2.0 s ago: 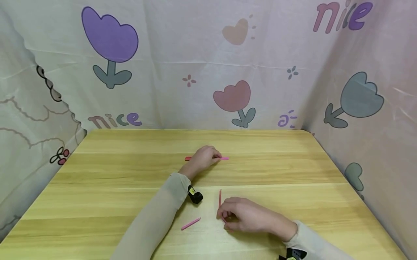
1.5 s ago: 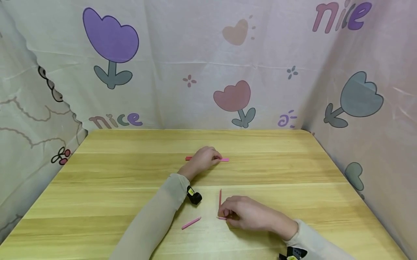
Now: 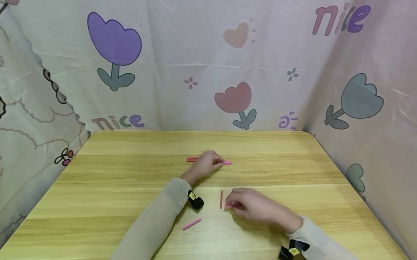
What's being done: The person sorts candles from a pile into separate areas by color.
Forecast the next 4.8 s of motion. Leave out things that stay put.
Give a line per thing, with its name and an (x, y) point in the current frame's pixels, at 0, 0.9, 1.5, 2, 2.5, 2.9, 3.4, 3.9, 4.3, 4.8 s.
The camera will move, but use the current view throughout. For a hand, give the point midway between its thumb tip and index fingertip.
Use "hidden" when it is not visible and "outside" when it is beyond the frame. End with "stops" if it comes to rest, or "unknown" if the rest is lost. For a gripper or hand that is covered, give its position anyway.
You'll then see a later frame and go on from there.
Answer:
pink candle: (233, 207) (238, 173) (236, 163) (235, 156) (235, 154) (232, 153) (229, 154) (228, 159) (226, 161) (225, 162)
left hand: (220, 165) (220, 165) (219, 165) (220, 165) (219, 167) (218, 175) (220, 185) (220, 193) (219, 201) (219, 206)
right hand: (226, 210) (229, 177) (228, 167) (227, 159) (226, 156) (223, 157) (220, 158) (219, 160) stops

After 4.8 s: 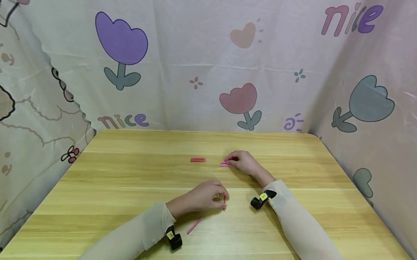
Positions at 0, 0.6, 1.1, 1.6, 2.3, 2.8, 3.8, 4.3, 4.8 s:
red candle: (225, 201) (224, 201) (222, 197) (219, 193) (217, 194) (214, 193) (206, 177) (201, 171) (198, 168)
left hand: (223, 207) (221, 209) (218, 205) (214, 199) (209, 198) (207, 197) (203, 180) (198, 175) (195, 171)

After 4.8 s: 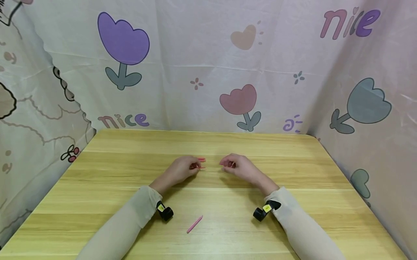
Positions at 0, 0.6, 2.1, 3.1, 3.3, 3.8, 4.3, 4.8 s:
pink candle: (195, 224) (195, 224) (195, 224) (197, 224) (198, 224) (198, 223) (201, 211) (205, 198)
left hand: (195, 170) (194, 166) (194, 165) (192, 160) stops
right hand: (217, 168) (206, 189) (187, 226) (190, 229) (193, 228) (193, 227) (194, 215) (200, 202)

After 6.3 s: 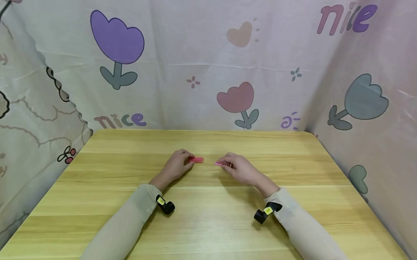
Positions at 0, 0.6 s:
right hand: (214, 166) (221, 160)

